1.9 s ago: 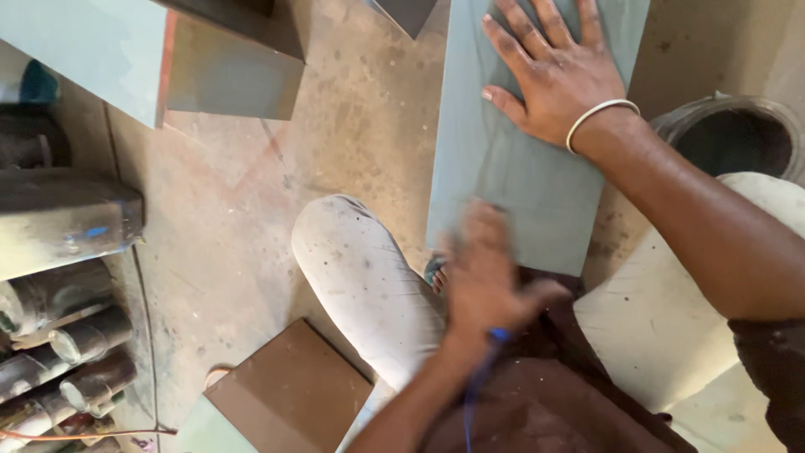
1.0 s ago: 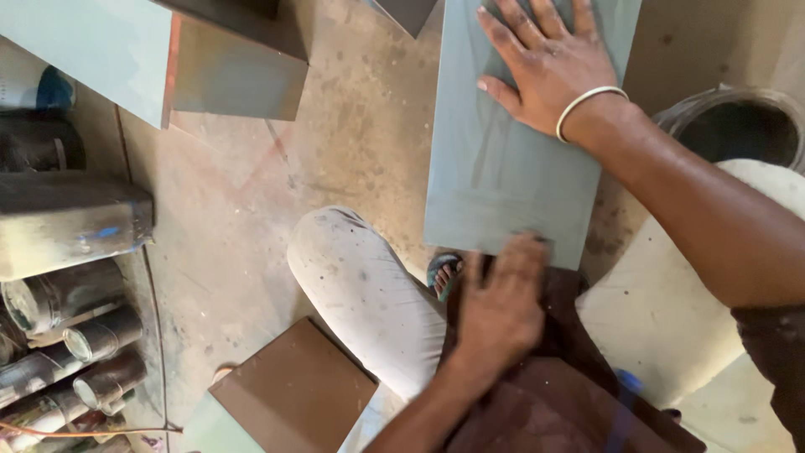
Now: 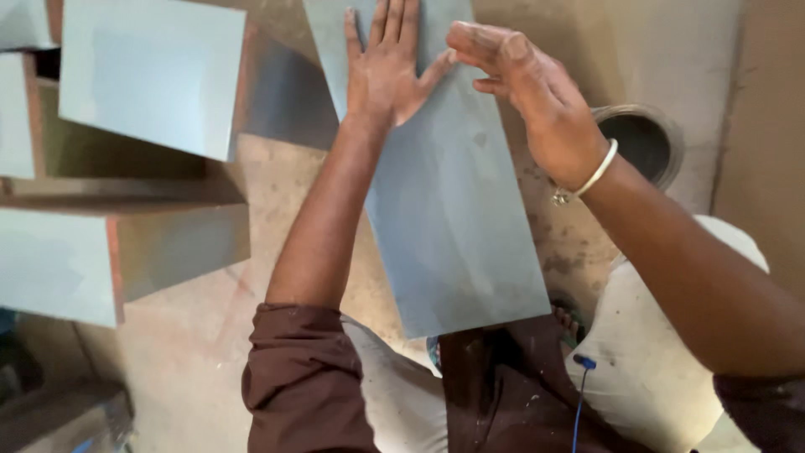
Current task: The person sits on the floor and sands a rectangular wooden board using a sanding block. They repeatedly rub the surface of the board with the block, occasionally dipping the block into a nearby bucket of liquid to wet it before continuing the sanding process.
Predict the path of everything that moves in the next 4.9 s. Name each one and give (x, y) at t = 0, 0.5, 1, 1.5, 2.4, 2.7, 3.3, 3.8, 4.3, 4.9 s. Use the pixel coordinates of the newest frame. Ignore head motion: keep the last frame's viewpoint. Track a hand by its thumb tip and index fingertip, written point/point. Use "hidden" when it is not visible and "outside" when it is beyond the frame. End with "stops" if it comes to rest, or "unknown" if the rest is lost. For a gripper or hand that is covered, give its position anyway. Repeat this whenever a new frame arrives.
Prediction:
left hand: (457, 76)/(417, 7) (498, 100)/(473, 16) (448, 42)/outside (435, 121)/(412, 66) (379, 27)/outside (378, 25)/outside (371, 20)/outside (366, 14)/outside (366, 21)/outside (351, 17)/outside
right hand: (529, 47)/(474, 32) (569, 123)/(539, 70) (506, 188)/(507, 133) (447, 260)/(458, 203) (453, 205)/(431, 122) (396, 19)/outside (394, 45)/outside (391, 28)/outside outside outside

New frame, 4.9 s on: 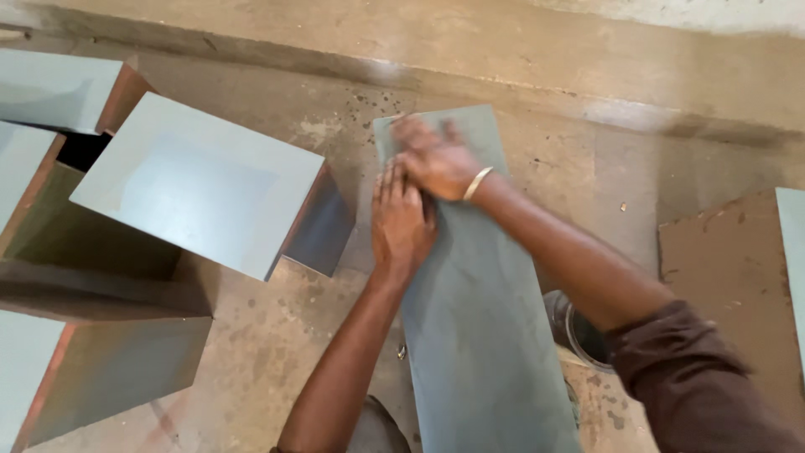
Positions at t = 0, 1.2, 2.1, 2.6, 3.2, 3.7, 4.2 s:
small dark sanding block: hidden hidden (410, 166) (402, 164) (384, 131) (396, 130) (407, 129)
left hand: (426, 192)/(407, 159) (454, 158)/(436, 149) outside (503, 309)/(493, 258) (381, 197)/(369, 184) (380, 194)/(373, 183) (415, 203)/(387, 169)
right hand: (413, 151)/(408, 115) (385, 443)/(335, 450) (439, 165)/(442, 140) (400, 228)/(393, 170) (391, 175)/(375, 135) (398, 169)/(374, 132) (422, 155)/(403, 119)

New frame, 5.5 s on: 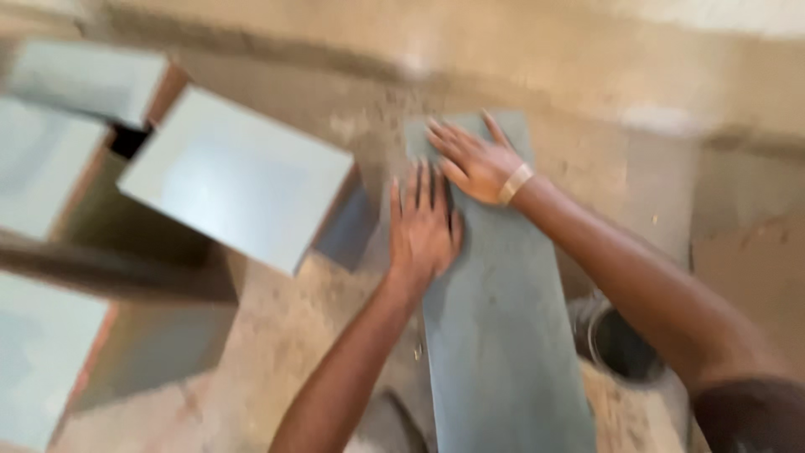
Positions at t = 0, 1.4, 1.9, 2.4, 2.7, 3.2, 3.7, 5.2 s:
small dark sanding block: hidden hidden hidden hidden (515, 207) (513, 176) (501, 123) hidden
left hand: (455, 213)/(433, 172) (458, 208)/(413, 169) (469, 154)/(431, 113) (479, 169)/(466, 126) (470, 169)/(464, 128) (471, 167)/(463, 129) (471, 163)/(463, 127) (499, 258)/(472, 211)
right hand: (447, 168)/(435, 137) (471, 144)/(477, 104) (508, 227)/(493, 178) (502, 204)/(497, 155) (505, 239)/(499, 187) (511, 212)/(503, 168) (502, 172)/(495, 129) (533, 413)/(529, 337)

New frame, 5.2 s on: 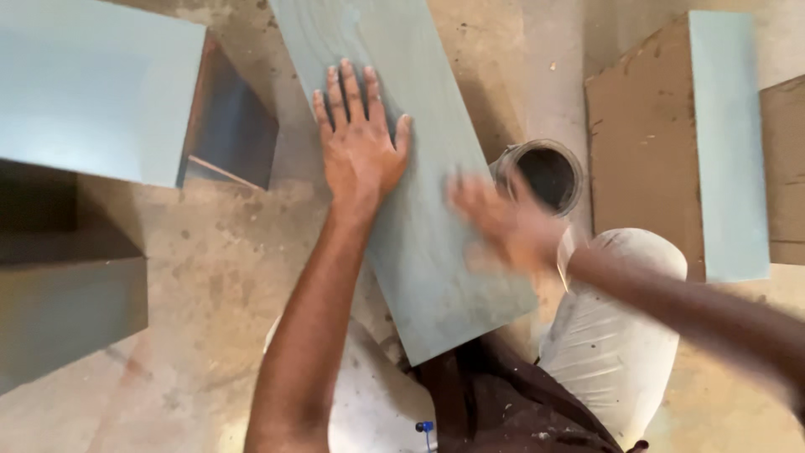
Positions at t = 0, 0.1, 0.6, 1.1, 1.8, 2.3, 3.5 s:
small dark sanding block: hidden (434, 73) (406, 105) (377, 139) (388, 313) (396, 328) (377, 168)
left hand: (405, 115)/(364, 66) (400, 113)/(363, 66) (379, 101)/(368, 77) (358, 84)/(360, 47) (387, 95)/(363, 72) (406, 117)/(368, 77) (414, 207)/(374, 165)
right hand: (464, 255)/(449, 188) (429, 143)/(424, 76) (427, 189)/(409, 126) (397, 215)/(370, 157) (413, 382)/(373, 313) (435, 402)/(399, 339) (443, 201)/(409, 169)

